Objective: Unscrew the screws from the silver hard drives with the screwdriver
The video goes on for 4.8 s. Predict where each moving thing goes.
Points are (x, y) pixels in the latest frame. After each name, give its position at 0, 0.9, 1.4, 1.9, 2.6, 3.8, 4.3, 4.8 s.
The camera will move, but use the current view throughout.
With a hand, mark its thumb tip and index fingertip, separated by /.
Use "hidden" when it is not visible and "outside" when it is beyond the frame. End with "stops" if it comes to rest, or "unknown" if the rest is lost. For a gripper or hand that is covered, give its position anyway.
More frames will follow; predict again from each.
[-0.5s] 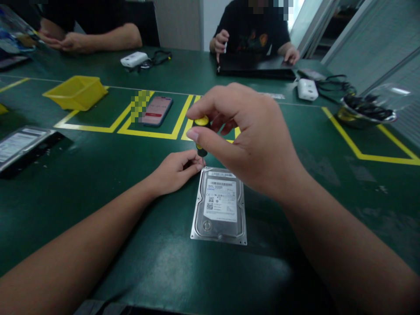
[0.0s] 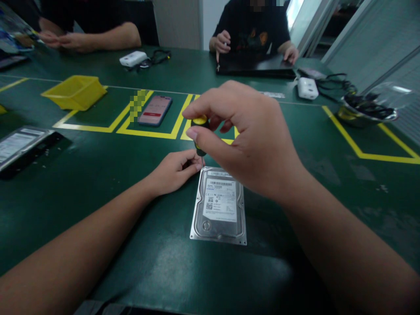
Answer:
black and yellow screwdriver: (200, 142) (197, 130) (194, 130) hidden (159, 148) (265, 169) (324, 153) hidden
right hand: (192, 131)/(186, 129) (199, 138)/(177, 128) (205, 128)/(179, 118) (208, 100)/(192, 97) (171, 146)/(158, 128) (242, 133)/(248, 138) (335, 144)/(334, 147) unknown

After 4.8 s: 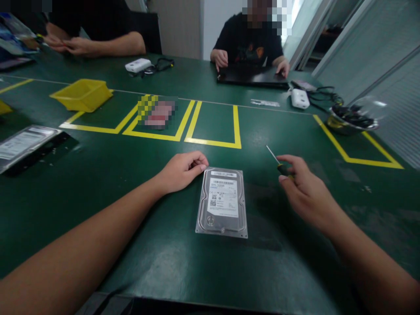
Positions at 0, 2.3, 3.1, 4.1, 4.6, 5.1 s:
left hand: (205, 167)/(206, 169) (205, 166)/(206, 168) (203, 165)/(207, 164) (204, 165)/(206, 164) (199, 155)/(200, 158) (222, 190)/(229, 187)

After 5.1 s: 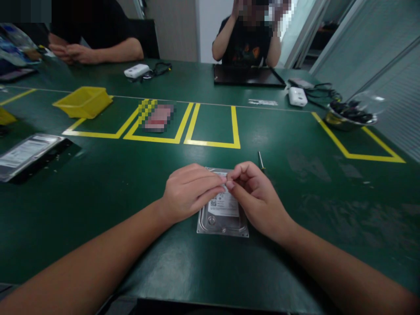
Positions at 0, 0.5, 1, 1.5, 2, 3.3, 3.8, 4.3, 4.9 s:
black and yellow screwdriver: (262, 163) (262, 163) (262, 163) (262, 163) (262, 163) (262, 163) (262, 163) (262, 163) (273, 164)
silver hard drive: (223, 204) (223, 204) (221, 200) (217, 201) (210, 204) hidden hidden (209, 204) (213, 208)
left hand: (221, 190)/(228, 187) (219, 186)/(224, 183) (203, 163)/(202, 163) (207, 167)/(208, 165) (225, 168)/(224, 170) (235, 173)/(235, 174) (235, 175)/(236, 175) (237, 166)/(236, 165) (224, 183)/(227, 184)
right hand: (226, 182)/(232, 180) (228, 185)/(234, 180) (217, 237)/(219, 196) (212, 239)/(215, 198) (204, 246)/(208, 201) unknown

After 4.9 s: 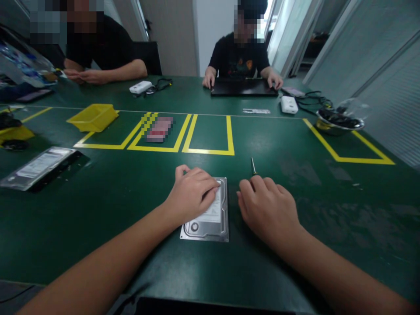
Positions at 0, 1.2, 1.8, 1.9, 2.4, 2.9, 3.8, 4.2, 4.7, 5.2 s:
black and yellow screwdriver: (254, 170) (267, 154) (239, 151) (238, 152) (246, 146) (251, 160) (264, 177) (297, 172) stops
left hand: (216, 188)/(219, 189) (218, 192)/(221, 187) (218, 190)/(225, 181) (218, 190)/(226, 181) (217, 186)/(221, 178) (213, 163)/(215, 162) (212, 158)/(211, 159) (210, 155)/(210, 157) (206, 153)/(205, 156) (205, 149)/(204, 153)
right hand: (244, 193)/(246, 195) (276, 140)/(274, 134) (237, 140)/(238, 139) (236, 140)/(237, 139) (247, 130)/(246, 131) (253, 167)/(256, 164) (265, 183)/(262, 182) (266, 185)/(260, 180) (265, 184)/(258, 177) (267, 180)/(260, 174)

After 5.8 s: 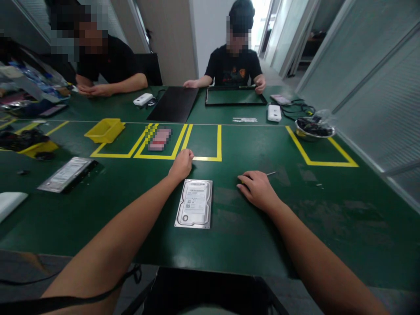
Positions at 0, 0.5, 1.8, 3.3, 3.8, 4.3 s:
black and yellow screwdriver: (268, 174) (269, 175) (254, 178) stops
left hand: (192, 155)/(192, 158) (173, 153)/(175, 161) (190, 171)/(188, 169) (211, 177)/(212, 178) stops
right hand: (239, 185)/(238, 179) (238, 185)/(237, 177) (196, 233)/(196, 200) (198, 229)/(197, 197) stops

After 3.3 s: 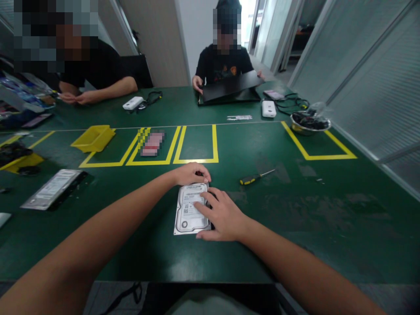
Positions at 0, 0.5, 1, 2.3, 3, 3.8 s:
black and yellow screwdriver: (253, 179) (253, 179) (253, 179) (242, 181) (218, 153) (211, 159)
left hand: (208, 181)/(209, 182) (207, 183)/(209, 183) (206, 182)/(208, 180) (201, 191)/(203, 186) stops
right hand: (197, 239)/(194, 204) (197, 239)/(194, 204) (197, 238)/(194, 204) (246, 180)/(240, 178) (217, 155)/(216, 142) (210, 160)/(208, 150)

